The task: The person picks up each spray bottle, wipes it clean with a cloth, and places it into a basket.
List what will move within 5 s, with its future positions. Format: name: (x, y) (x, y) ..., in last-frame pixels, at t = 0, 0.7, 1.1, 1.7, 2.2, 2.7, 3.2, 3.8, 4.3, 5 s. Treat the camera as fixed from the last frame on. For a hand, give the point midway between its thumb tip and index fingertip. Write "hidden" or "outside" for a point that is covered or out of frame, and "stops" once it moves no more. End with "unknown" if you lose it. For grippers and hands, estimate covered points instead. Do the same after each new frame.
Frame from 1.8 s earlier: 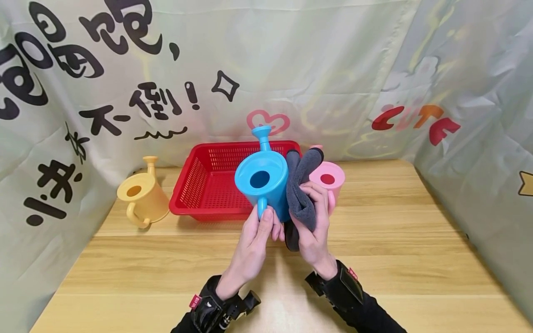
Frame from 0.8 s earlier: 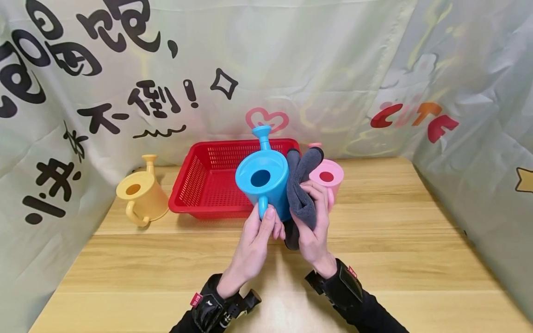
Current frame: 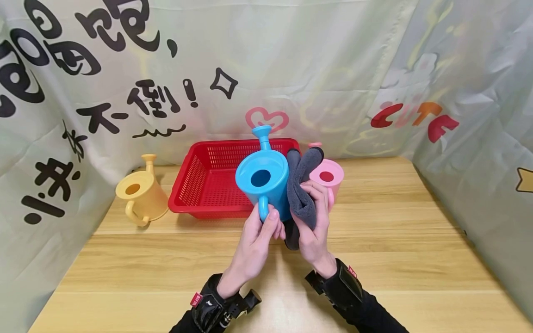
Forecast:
blue watering can: (265, 184) (265, 183) (264, 182) (261, 181) (258, 180) (267, 184) (278, 189) (288, 193) (278, 188) (267, 183)
dark gray cloth: (301, 192) (301, 192) (301, 192) (298, 193) (293, 191) (303, 190) (316, 192) (326, 188) (318, 189) (306, 191)
left hand: (282, 218) (282, 219) (281, 218) (278, 217) (278, 215) (285, 223) (293, 229) (300, 237) (290, 231) (286, 226)

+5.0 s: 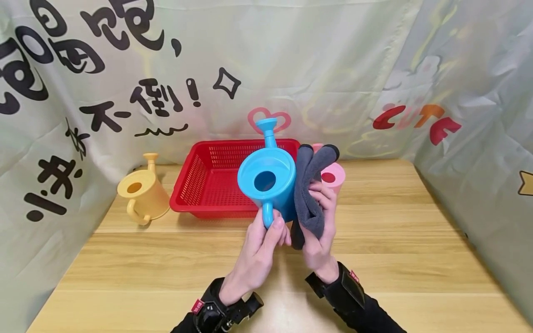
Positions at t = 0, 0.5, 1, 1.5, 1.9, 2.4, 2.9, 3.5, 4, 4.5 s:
blue watering can: (269, 183) (272, 185) (279, 187) (280, 189) (281, 189) (281, 189) (280, 189) (275, 188) stops
dark gray cloth: (308, 191) (310, 193) (319, 192) (320, 193) (320, 193) (320, 193) (319, 193) (313, 192) stops
left hand: (287, 226) (289, 228) (295, 231) (297, 232) (297, 232) (297, 232) (297, 231) (292, 229) stops
right hand: (310, 202) (311, 203) (321, 191) (322, 188) (321, 188) (321, 188) (320, 188) (315, 197) (309, 205) (313, 202)

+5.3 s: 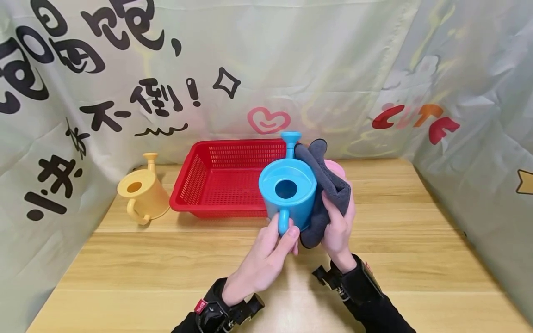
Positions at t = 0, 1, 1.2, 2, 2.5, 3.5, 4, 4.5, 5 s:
blue watering can: (288, 192) (274, 185) (275, 186) (282, 189) (282, 190) (282, 190) (276, 186) stops
dark gray cloth: (326, 189) (309, 192) (310, 192) (321, 191) (321, 192) (321, 192) (313, 191) stops
left hand: (302, 235) (292, 227) (293, 227) (297, 231) stops
right hand: (332, 181) (312, 203) (312, 203) (323, 187) (323, 186) (322, 186) (316, 198) (311, 204) (315, 202)

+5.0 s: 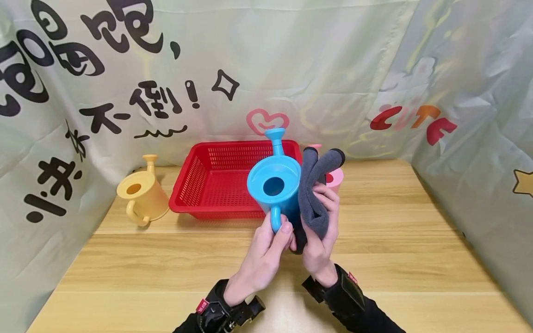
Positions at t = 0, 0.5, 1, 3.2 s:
blue watering can: (277, 189) (283, 192) (284, 188) (284, 203)
dark gray cloth: (311, 195) (322, 192) (326, 192) (328, 195)
left hand: (296, 230) (300, 234) (287, 231) (254, 194)
right hand: (313, 203) (327, 185) (329, 179) (321, 189)

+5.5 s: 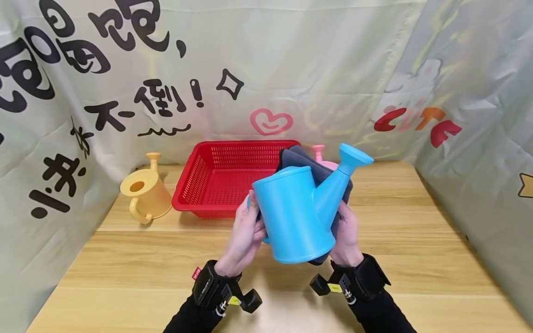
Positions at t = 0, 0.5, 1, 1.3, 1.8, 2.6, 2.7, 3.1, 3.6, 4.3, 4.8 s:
blue watering can: (296, 214) (292, 212) (278, 198) (266, 188) (234, 164) (211, 169) (210, 171) (211, 177) (214, 180) stops
dark gray cloth: hidden hidden hidden (298, 234) (303, 206) (308, 204) stops
left hand: (263, 195) (263, 193) (249, 186) (237, 181) (202, 184) (200, 176) (199, 176) (200, 181) (205, 188) (148, 183) (140, 201)

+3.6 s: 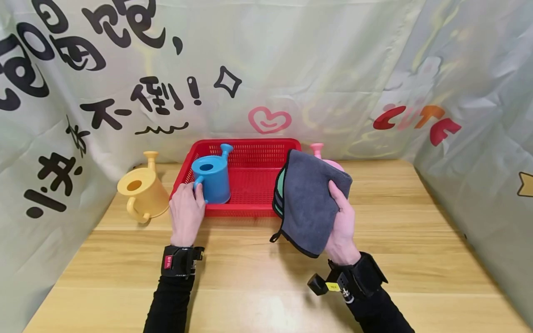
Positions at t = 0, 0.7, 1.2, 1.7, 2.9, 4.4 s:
dark gray cloth: (309, 202) (311, 202) (311, 202) (310, 202) (320, 190) (308, 177)
yellow watering can: (145, 191) (145, 191) (144, 193) (141, 193) (266, 175) (274, 180)
left hand: (203, 187) (145, 182) (138, 200) (131, 198) (248, 194) (277, 211)
right hand: (329, 178) (333, 177) (331, 178) (331, 178) (342, 167) (299, 198)

